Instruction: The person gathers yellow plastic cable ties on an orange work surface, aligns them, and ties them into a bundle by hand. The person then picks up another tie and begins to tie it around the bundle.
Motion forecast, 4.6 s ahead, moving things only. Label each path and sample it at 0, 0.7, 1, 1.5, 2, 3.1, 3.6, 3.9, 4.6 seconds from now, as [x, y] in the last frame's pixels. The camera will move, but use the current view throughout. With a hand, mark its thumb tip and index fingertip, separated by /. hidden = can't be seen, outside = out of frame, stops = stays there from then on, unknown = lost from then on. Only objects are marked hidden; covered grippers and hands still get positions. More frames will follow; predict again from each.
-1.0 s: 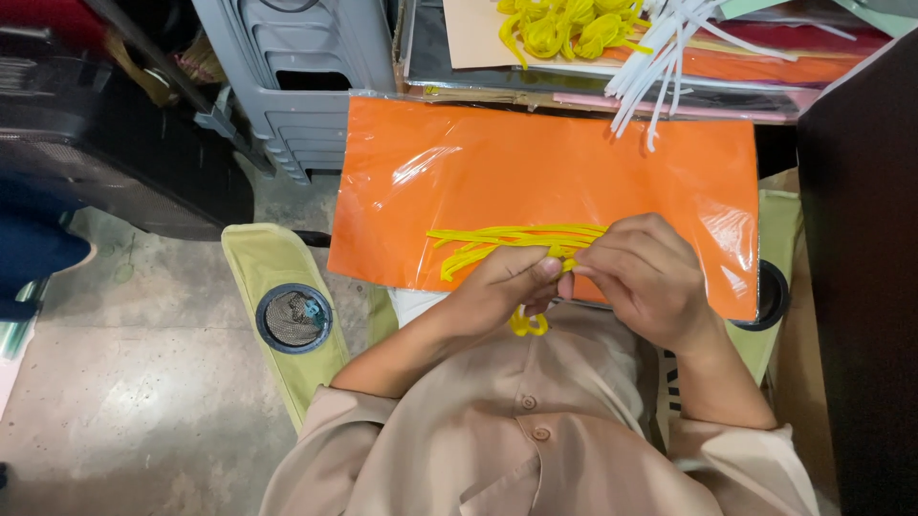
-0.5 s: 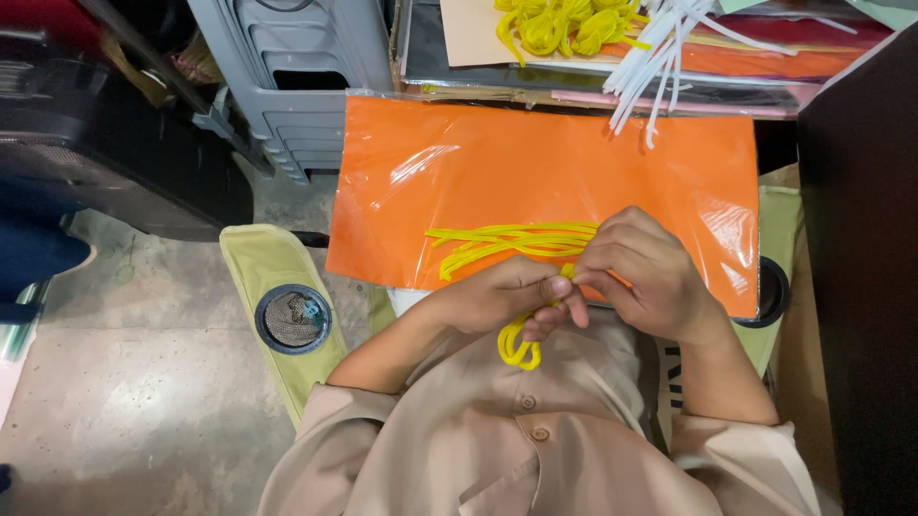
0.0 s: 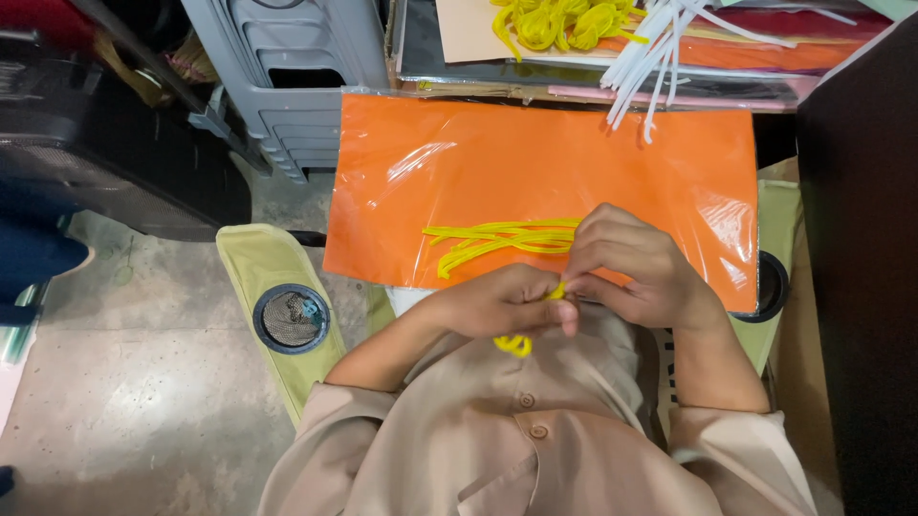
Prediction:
looped yellow tie bundle: [534, 318] [475, 260] [474, 272] [471, 289] [449, 293] [477, 262] [487, 270] [516, 278] [535, 286]
left hand: [575, 301]/[544, 326] [407, 177]/[428, 211] [402, 193]/[418, 229] [429, 224]/[450, 266] [375, 229]/[396, 268] [437, 216]/[454, 231] [465, 226]/[487, 247] [519, 251]/[535, 278] [534, 284]/[528, 317]
right hand: [562, 281]/[564, 281] [501, 287]/[489, 302] [504, 299]/[489, 313] [486, 295]/[504, 328] [486, 303]/[500, 341] [514, 278]/[510, 259] [531, 288]/[516, 285] [534, 275]/[523, 272] [543, 283]/[543, 267]

